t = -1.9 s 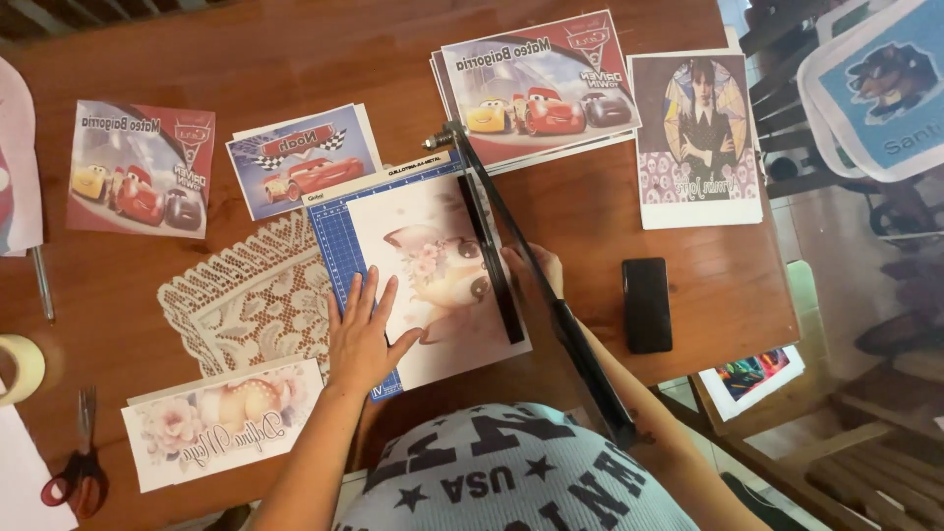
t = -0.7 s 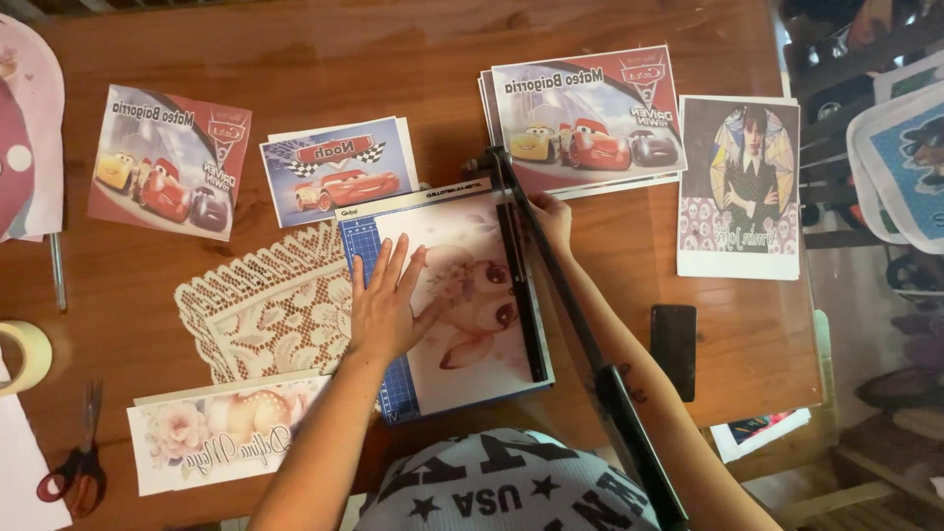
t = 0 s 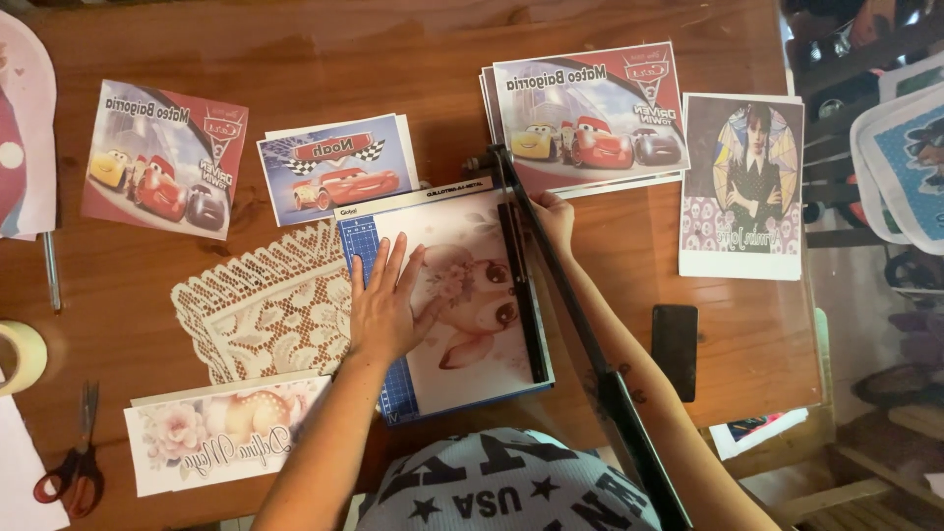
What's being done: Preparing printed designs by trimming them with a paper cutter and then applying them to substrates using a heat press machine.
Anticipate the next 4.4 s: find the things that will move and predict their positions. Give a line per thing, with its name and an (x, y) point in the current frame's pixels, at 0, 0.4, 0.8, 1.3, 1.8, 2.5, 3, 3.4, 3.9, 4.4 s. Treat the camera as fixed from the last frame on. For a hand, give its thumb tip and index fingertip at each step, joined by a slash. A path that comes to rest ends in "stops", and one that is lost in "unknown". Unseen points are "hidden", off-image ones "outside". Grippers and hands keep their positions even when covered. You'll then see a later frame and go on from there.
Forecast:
paper cutter's black blade arm: (602, 369) (602, 369) (602, 369) (602, 369) (602, 369) (643, 445) (617, 424) (569, 360) (551, 340) (583, 368)
right hand: (520, 197)/(521, 202) (519, 195)/(520, 201) (519, 197)/(520, 202) (523, 198)/(524, 202) (528, 273)/(535, 277) (665, 504)/(653, 414) (643, 474)/(627, 410) (601, 475)/(607, 409) (574, 468)/(588, 412) (579, 386)/(586, 356)

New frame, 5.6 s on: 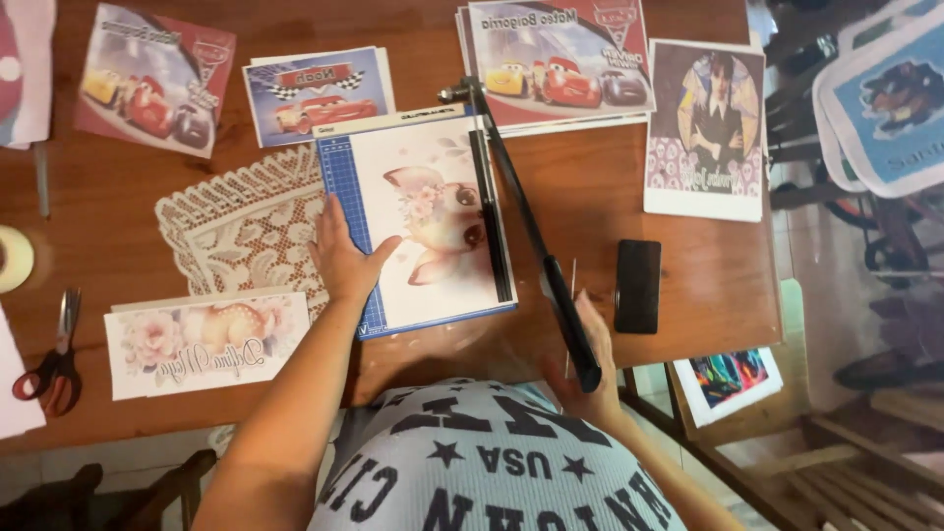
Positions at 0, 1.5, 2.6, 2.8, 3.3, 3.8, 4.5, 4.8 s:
deer head print sheet: (425, 226) (357, 253) (145, 261) (139, 244) (134, 235) (178, 242) stops
left hand: (399, 238)/(328, 195) (313, 290)/(304, 287) (53, 321)/(63, 301) (60, 306)/(64, 303) (50, 308)/(56, 290) (107, 317)/(93, 298) (116, 313)/(104, 299) (116, 311)/(103, 297)
right hand: (543, 353)/(577, 304) (448, 341)/(454, 305) (208, 282)/(216, 282) (211, 276)/(220, 282) (229, 296)/(235, 302) (280, 305)/(292, 313) (269, 304)/(285, 317) (272, 304)/(287, 317)

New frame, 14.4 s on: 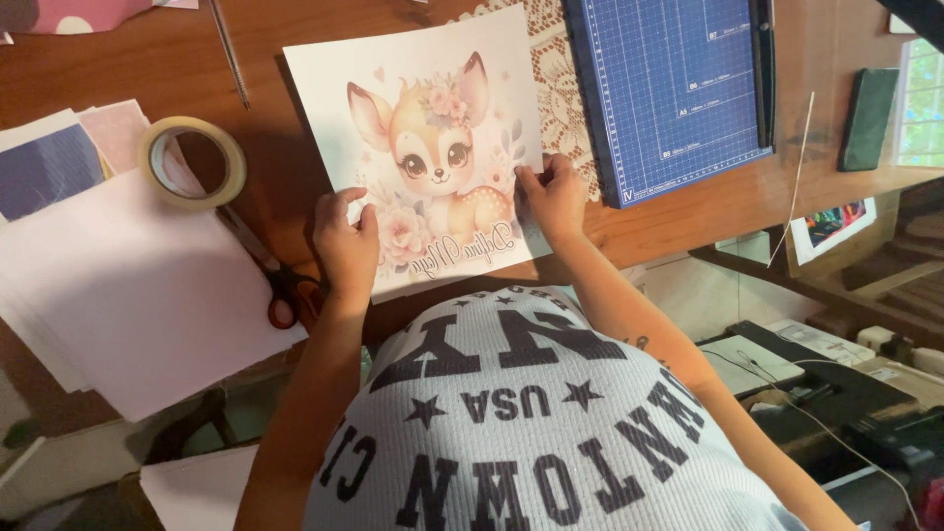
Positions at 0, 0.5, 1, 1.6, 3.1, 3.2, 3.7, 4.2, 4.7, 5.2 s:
deer head print sheet: (417, 111) (417, 112) (426, 119) (429, 117) (496, 157) (502, 169) (535, 96) stops
floral deer body print with name: (450, 236) (450, 236) (451, 244) (448, 237) (377, 165) (378, 170) (369, 159) stops
Minnie Mouse cutout with light blue back: (77, 10) (77, 10) (77, 10) (77, 10) (234, 141) (312, 197) (578, 326) (533, 232) (429, 189) (423, 186)
left hand: (367, 206)/(360, 193) (367, 206)/(352, 191) (456, 222)/(432, 176) (367, 224)/(330, 197) (21, 436)/(6, 319) (98, 512)/(113, 403) outside (400, 326)/(409, 319) (332, 269)/(345, 278) (336, 263)/(342, 283)
right hand: (519, 171)/(536, 177) (522, 170)/(541, 174) (445, 226)/(434, 187) (505, 208)/(527, 157) (450, 272)/(479, 207) (449, 288)/(480, 223) (717, 346)/(667, 202) (512, 135)/(527, 119) (360, 102)/(377, 93) (347, 92)/(371, 81)

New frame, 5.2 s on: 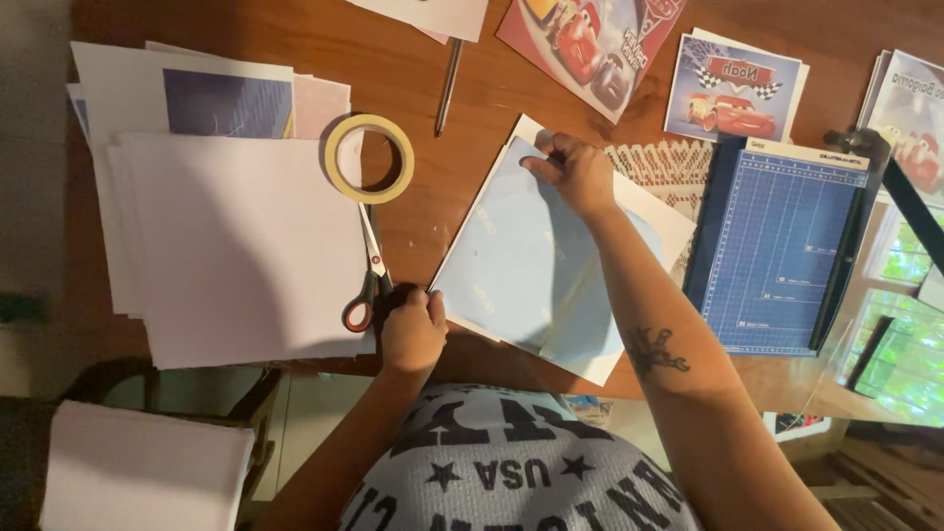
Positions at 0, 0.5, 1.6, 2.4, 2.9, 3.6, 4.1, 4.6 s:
Minnie Mouse cutout with light blue back: (531, 258) (541, 265) (564, 267) (641, 406) (609, 346) (571, 274) stops
left hand: (436, 295)/(427, 313) (449, 310)/(437, 326) (467, 328)/(452, 344) (534, 369)/(549, 366) (478, 327)/(463, 343) (497, 291)/(498, 256) (545, 311)/(550, 264) (545, 308)/(550, 260)
right hand: (524, 162)/(547, 162) (542, 174)/(552, 169) (562, 186)/(571, 181) (693, 432)/(668, 425) (699, 340)/(709, 331) (605, 207)/(609, 204) stops

